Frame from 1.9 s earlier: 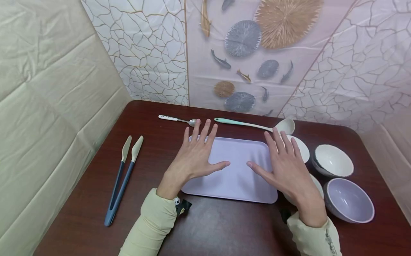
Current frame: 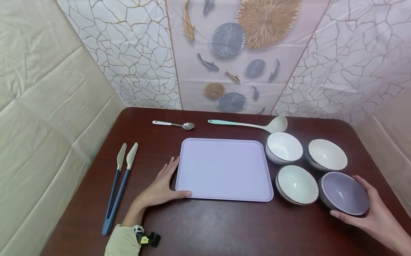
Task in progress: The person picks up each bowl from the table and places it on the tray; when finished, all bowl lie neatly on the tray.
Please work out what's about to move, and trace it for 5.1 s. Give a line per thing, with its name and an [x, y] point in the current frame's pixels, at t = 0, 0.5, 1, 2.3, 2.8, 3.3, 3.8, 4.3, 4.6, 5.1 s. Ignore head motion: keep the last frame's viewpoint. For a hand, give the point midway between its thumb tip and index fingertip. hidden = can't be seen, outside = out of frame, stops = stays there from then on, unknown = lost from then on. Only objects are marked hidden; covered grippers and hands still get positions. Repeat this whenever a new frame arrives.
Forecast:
purple bowl: [344, 193] [344, 193] [344, 194] [207, 157] [196, 143] [196, 144] stops
right hand: [348, 192] [346, 191] [347, 191] [214, 156] [203, 142] [203, 143] [213, 143] [305, 172] [345, 163] [334, 156]

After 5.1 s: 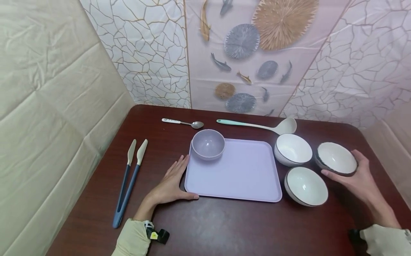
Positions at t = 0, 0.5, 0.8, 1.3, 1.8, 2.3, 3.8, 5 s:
white bowl with mottled dark rim: [336, 159] [335, 158] [340, 161] [349, 166] [316, 181] [267, 174] [246, 148] [248, 149]

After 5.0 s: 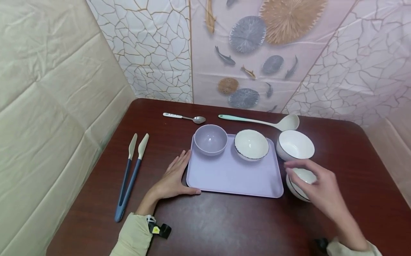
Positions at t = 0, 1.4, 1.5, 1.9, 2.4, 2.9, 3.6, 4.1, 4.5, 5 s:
pale green bowl with dark rim: [303, 183] [309, 184] [309, 184] [307, 185] [257, 179] [225, 171] [213, 171] stops
right hand: [291, 166] [314, 181] [314, 181] [310, 182] [262, 177] [230, 169] [218, 170] [216, 170] [216, 169] [222, 168]

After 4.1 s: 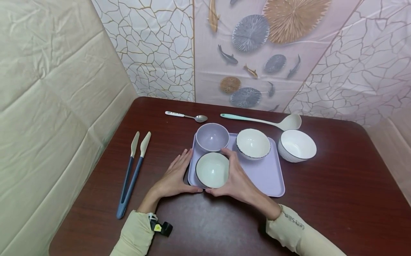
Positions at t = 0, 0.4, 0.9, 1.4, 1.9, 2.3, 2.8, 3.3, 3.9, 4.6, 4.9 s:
white bowl with thin dark rim: [297, 146] [297, 146] [297, 146] [297, 146] [297, 146] [298, 146] [298, 145] [298, 145] [303, 147] [289, 166] [272, 175]
right hand: [218, 168] [218, 167] [224, 167] [285, 181] [316, 154] [308, 149] [304, 146] [304, 145] [309, 147] [293, 168] [278, 175]

